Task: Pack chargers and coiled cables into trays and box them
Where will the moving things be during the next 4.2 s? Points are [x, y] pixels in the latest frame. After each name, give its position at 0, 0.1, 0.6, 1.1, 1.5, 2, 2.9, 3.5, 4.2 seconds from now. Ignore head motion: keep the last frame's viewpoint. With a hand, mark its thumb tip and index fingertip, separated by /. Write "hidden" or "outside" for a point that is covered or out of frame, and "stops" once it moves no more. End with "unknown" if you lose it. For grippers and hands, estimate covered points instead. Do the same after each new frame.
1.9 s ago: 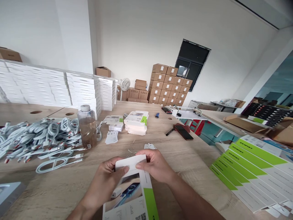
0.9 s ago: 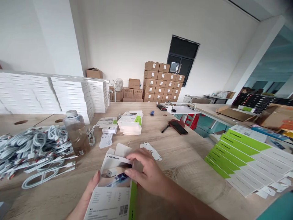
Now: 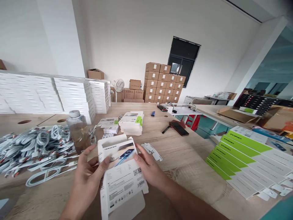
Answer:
white and green charger box: [122, 176] [125, 176] [121, 189] [122, 193] [127, 196] [126, 195] [126, 197] [125, 201] [127, 197]
left hand: [112, 156]/[99, 144] [112, 157]/[105, 146] [110, 161]/[111, 160] [117, 166]/[120, 168] [121, 174]/[125, 169] [121, 171]/[120, 158] [122, 175]/[122, 167] [125, 177]/[127, 177] [118, 197]/[121, 183]
right hand: [136, 156]/[133, 146] [136, 157]/[136, 141] [141, 149]/[135, 155] [135, 160]/[134, 161] [134, 163]/[132, 162] [131, 171]/[136, 172] [130, 170]/[130, 171] [134, 159]/[134, 170] unknown

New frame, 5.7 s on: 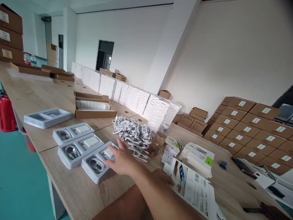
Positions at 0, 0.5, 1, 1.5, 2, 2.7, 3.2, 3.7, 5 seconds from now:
white and green charger box: hidden hidden hidden [202, 190] [201, 183] [203, 210] [200, 214] [161, 173] hidden
plastic tray with charger and coiled cable: [100, 161] [100, 161] [197, 174] [231, 201] [224, 189] [217, 196] [208, 194] [225, 217] outside
right hand: [105, 164]/[110, 148] [102, 163]/[111, 147] [205, 177]/[212, 163] [244, 208]/[255, 203] [243, 208]/[245, 192] [231, 213]/[219, 195] [220, 215]/[212, 213] outside [237, 207]/[221, 193]

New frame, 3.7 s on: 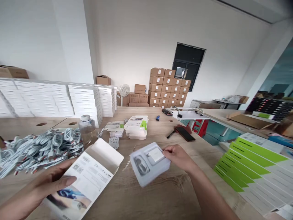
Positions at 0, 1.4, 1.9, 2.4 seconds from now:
white and green charger box: [82, 182] hidden hidden [129, 156]
plastic tray with charger and coiled cable: [150, 163] [145, 196] stops
right hand: [164, 152]/[167, 159] [156, 148]/[143, 149] [152, 147]/[144, 152] [145, 177]/[137, 164]

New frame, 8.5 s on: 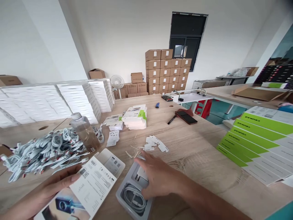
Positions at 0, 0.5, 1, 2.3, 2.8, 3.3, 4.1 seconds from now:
white and green charger box: hidden [80, 190] [104, 195] [126, 174] [123, 189] [129, 189] [120, 186]
plastic tray with charger and coiled cable: [136, 189] [136, 191] [145, 154] hidden hidden hidden hidden
right hand: [146, 200]/[136, 158] [144, 206]/[134, 163] [151, 157]/[150, 132] [141, 152]/[138, 139] [138, 154]/[135, 148] [136, 158]/[137, 161] [138, 153]/[134, 160]

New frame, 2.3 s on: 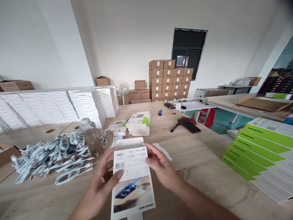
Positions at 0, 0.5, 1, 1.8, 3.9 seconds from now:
white and green charger box: [131, 180] [129, 195] [134, 196] [126, 192] outside
left hand: [122, 168]/[116, 149] [121, 169]/[124, 163] [127, 177]/[131, 168] [118, 166]/[119, 158] [118, 168]/[119, 165]
right hand: [146, 159]/[143, 145] [144, 160]/[140, 154] [142, 164]/[142, 167] [144, 159]/[139, 166] outside/[289, 108]

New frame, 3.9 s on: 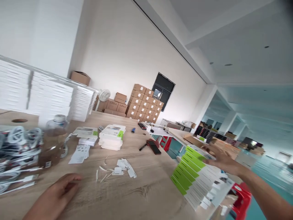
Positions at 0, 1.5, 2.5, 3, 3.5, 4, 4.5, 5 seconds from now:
flat white and green charger box: [113, 131] outside outside outside outside outside stops
small white hang tab: hidden hidden hidden hidden [121, 164] [99, 194] [95, 198] [95, 197]
left hand: [80, 183]/[81, 179] [81, 207]/[94, 185] [93, 202]/[99, 191] [100, 197]/[101, 192] [100, 199]/[99, 205] [102, 193]/[96, 213] [100, 192]/[99, 211] [101, 191]/[99, 210]
right hand: [203, 157]/[202, 145] [104, 199]/[97, 195] [101, 200]/[100, 208] [114, 176]/[111, 171] [123, 164]/[120, 166] [103, 191]/[100, 182] [104, 191]/[101, 191] [104, 192]/[103, 194]

